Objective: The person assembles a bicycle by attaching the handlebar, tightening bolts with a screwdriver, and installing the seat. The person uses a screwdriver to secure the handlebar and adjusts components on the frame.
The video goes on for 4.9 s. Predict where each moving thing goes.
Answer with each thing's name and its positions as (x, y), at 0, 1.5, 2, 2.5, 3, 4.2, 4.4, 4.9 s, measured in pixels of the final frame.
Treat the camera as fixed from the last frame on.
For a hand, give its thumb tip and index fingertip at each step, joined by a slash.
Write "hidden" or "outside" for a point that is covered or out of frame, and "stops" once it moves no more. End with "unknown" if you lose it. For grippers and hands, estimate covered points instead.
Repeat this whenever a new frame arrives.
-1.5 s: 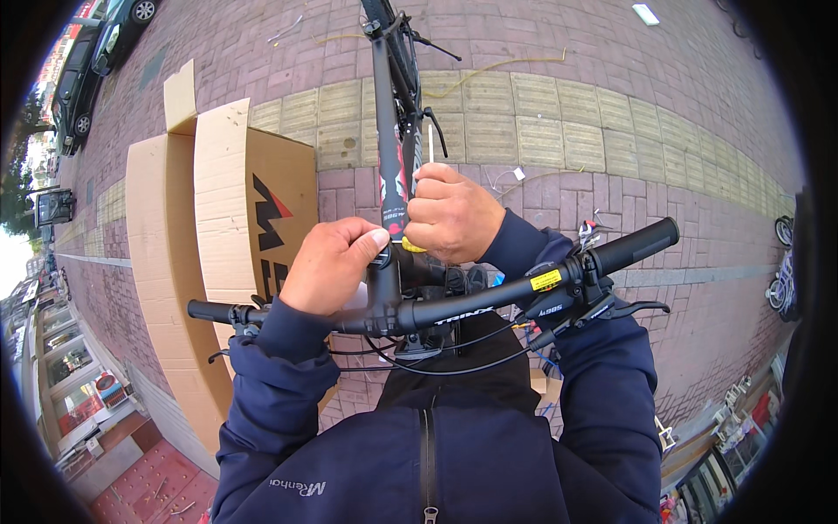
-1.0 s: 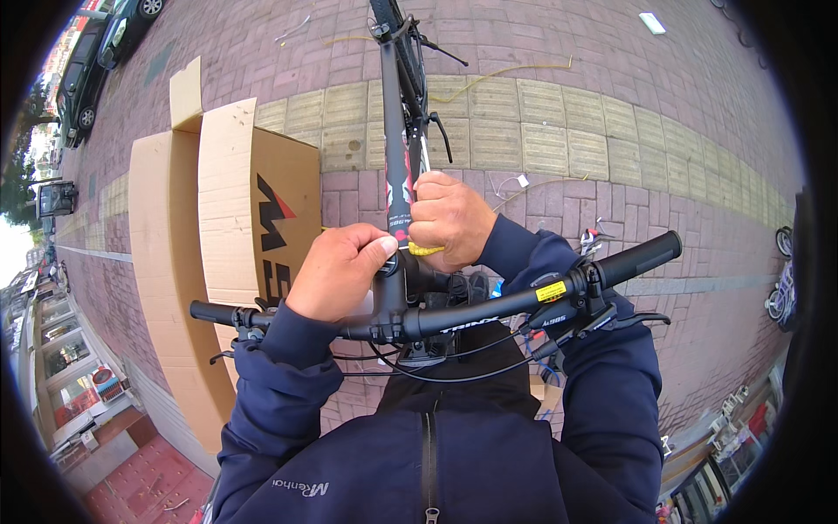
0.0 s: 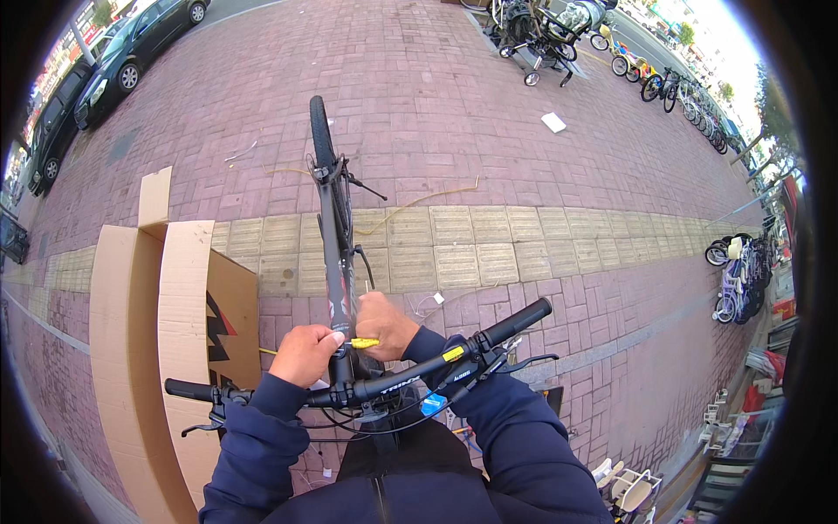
yellow Y-handled screwdriver tool: (363, 343) (386, 346) (356, 307) (325, 301) (334, 302) (338, 287) (339, 289) (332, 294)
left hand: (339, 336)/(334, 344) (351, 323)/(357, 303) (347, 317)/(346, 309) (338, 315)/(329, 309) (350, 327)/(342, 320) (352, 308)/(347, 303) (352, 307)/(352, 304) (349, 299)/(354, 305)
right hand: (357, 342)/(365, 339) (388, 363)/(406, 359) (379, 299)/(386, 284) (319, 263)/(327, 219) (324, 269)/(326, 247) (327, 269)/(330, 251) (329, 272)/(331, 257) (324, 280)/(321, 284)

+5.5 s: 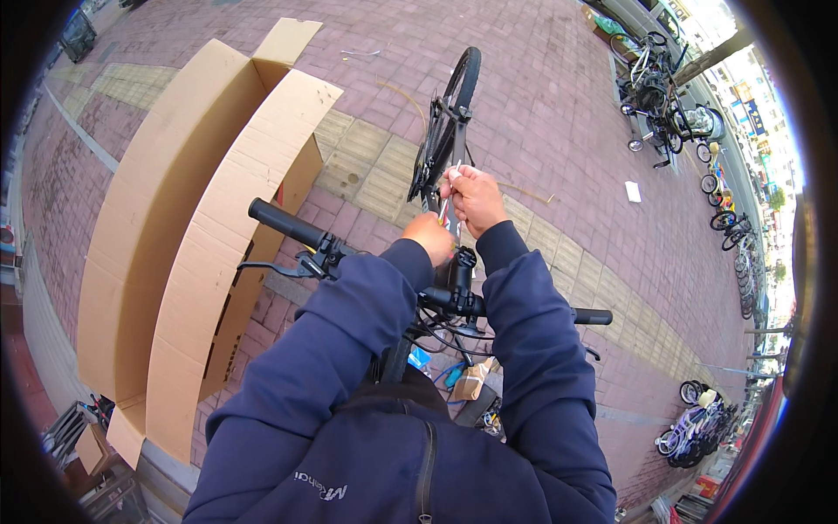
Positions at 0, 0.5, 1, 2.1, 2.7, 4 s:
yellow Y-handled screwdriver tool: (443, 216) (442, 220) (428, 201) (449, 317) (452, 311) (452, 309)
left hand: (451, 236)/(445, 235) (442, 228)/(446, 230) (437, 211)/(436, 213) (442, 312)/(449, 313) (440, 305)/(451, 304) (438, 287)/(433, 290)
right hand: (452, 171)/(446, 177) (452, 198)/(447, 206) (443, 169)/(436, 179) (505, 320)/(496, 314) (484, 291)/(485, 290) (501, 297)/(489, 304)

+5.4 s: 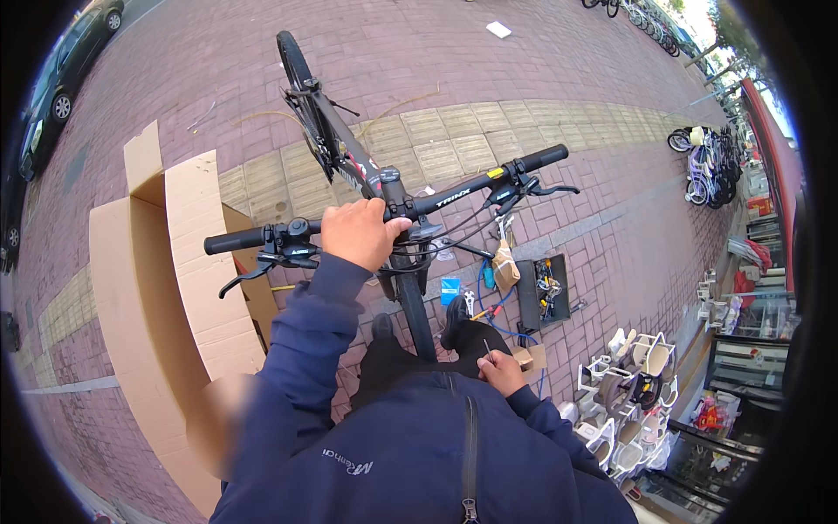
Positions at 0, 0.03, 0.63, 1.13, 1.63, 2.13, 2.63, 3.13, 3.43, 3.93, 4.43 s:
black TRINX mountain bicycle: (364, 177) (364, 174) (381, 180) (397, 198) (436, 244) (453, 263) (461, 282) (485, 323) (500, 350) (507, 370) (502, 376)
yellow Y-handled screwdriver tool: (490, 354) (493, 356) (541, 417) (528, 439) (515, 452) (516, 459) (484, 470) (529, 510) outside outside outside
left hand: (408, 222)/(377, 222) (407, 221)/(376, 221) (409, 181)/(369, 180) (418, 174)/(376, 174) (494, 243)/(457, 244) (532, 305)/(505, 313) (525, 296)/(496, 306) (559, 379)/(537, 383) (576, 419)/(552, 421) (499, 344)/(508, 321) (502, 360)/(503, 348)
right hand: (480, 359)/(483, 367) (480, 363)/(483, 370) (484, 398)/(482, 403) (474, 424)/(472, 430) (467, 431)/(462, 436) (455, 428)/(450, 433) (430, 443)/(424, 447) (470, 479)/(458, 470) (499, 501)/(489, 490) outside/(510, 519) outside

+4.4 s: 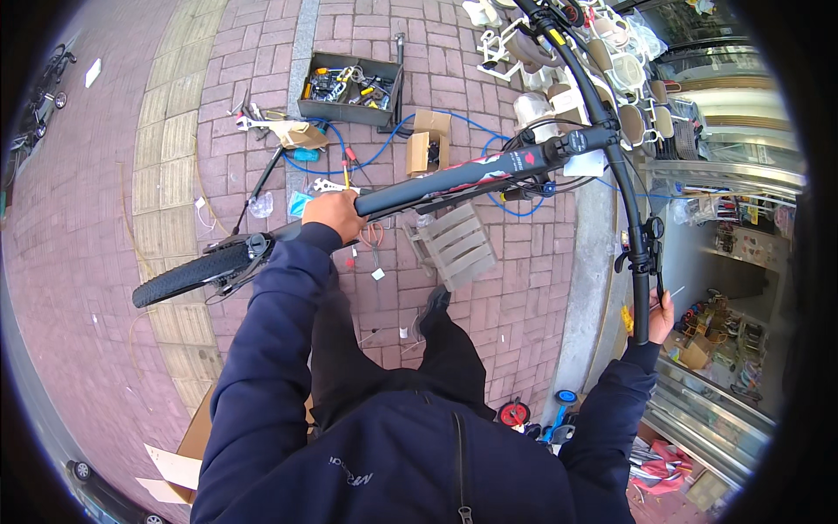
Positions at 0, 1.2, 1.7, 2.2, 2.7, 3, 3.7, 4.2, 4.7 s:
black TRINX mountain bicycle: (412, 199) (392, 189) (371, 204) (364, 200) (379, 199) (371, 199) stops
yellow Y-handled screwdriver tool: (628, 318) hidden hidden hidden (388, 249) stops
small gray slatted folding stool: (453, 244) (419, 292) (392, 304) (386, 307) (392, 302) stops
small cardboard parts box with pedals: (427, 148) (427, 148) (427, 148) (427, 148) (427, 148) (427, 148) (398, 192) (383, 206) (382, 207)
left hand: (364, 217)/(352, 207) (351, 187)/(348, 178) (342, 169)/(332, 163) (320, 160)/(313, 149) (305, 183)/(294, 172) (354, 220)/(343, 204) (388, 257)/(381, 244) (392, 268)/(391, 256) (394, 267)/(393, 254)
right hand: (667, 292)/(652, 295) (446, 305)/(451, 298) (402, 326)/(401, 321) (392, 308)/(394, 304) (383, 255)/(388, 248) (393, 182)/(405, 173) (387, 202)/(397, 194) (393, 211)/(391, 214) (401, 220)/(399, 221)

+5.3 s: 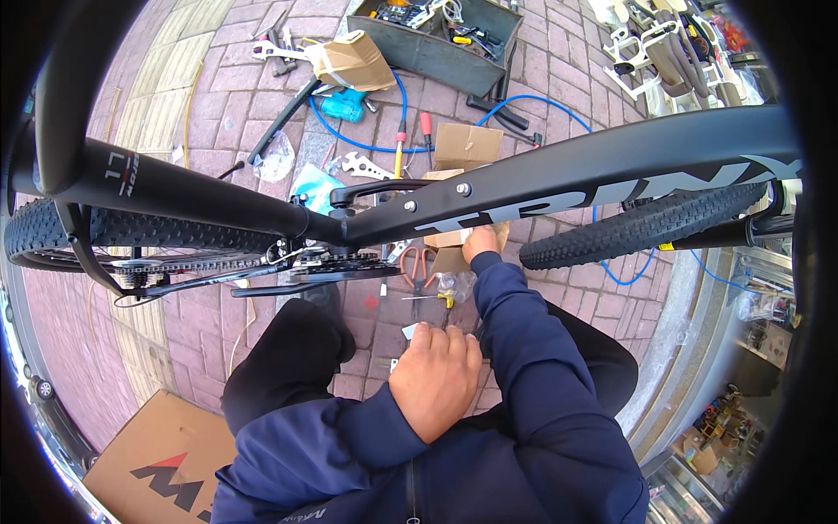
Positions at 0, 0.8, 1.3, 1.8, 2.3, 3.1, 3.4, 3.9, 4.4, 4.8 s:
small cardboard parts box with pedals: (465, 225) (462, 206) (464, 205) (461, 184) (458, 191) (471, 219) (482, 325) (522, 469) outside (537, 511)
left hand: (462, 365)/(464, 338) (467, 365)/(468, 338) (466, 364)/(467, 336) (462, 362)/(462, 338) (486, 317)/(489, 279) (450, 270)/(442, 233) (429, 304)/(401, 283) (469, 364)/(462, 319) (467, 417)/(462, 351) (456, 407)/(453, 344)
right hand: (469, 235)/(472, 232) (458, 237)/(460, 229) (458, 232)/(457, 222) (459, 226)/(460, 218) (460, 230)/(463, 225) (453, 257)/(455, 260) (457, 310)/(461, 311) (488, 412)/(489, 408) (504, 367)/(539, 331) (495, 384)/(510, 344)

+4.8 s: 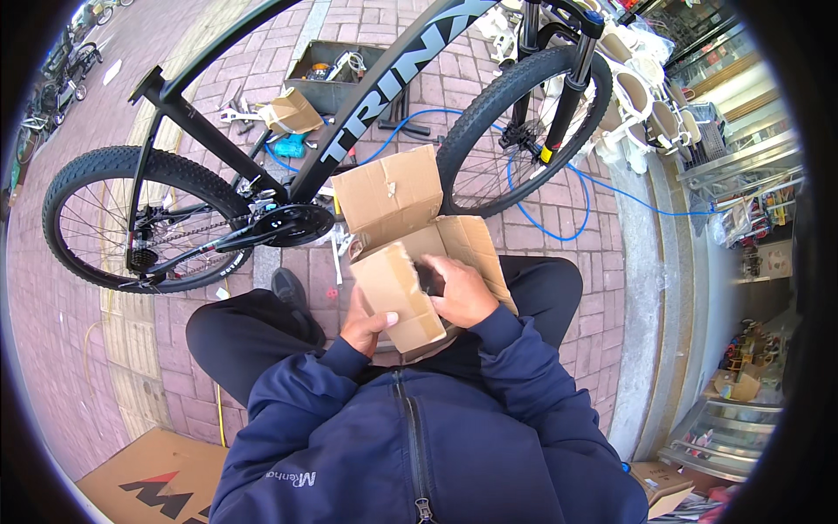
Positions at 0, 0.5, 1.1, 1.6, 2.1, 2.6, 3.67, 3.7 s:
small cardboard parts box with pedals: (419, 269) (420, 270) (418, 263) (418, 270) (428, 277) (434, 298) stops
left hand: (393, 316)/(382, 271) (397, 313)/(387, 273) (397, 311)/(376, 270) (390, 311)/(378, 272) (399, 319)/(379, 272) (403, 328)/(398, 289) (395, 342)/(392, 292) (395, 344)/(391, 293)
right hand: (426, 296)/(426, 257) (447, 272)/(449, 269) (431, 259)/(437, 261) (441, 273)/(441, 274) (440, 282)/(433, 274) (461, 316)/(462, 321) (454, 326)/(456, 326) (457, 335)/(459, 334)

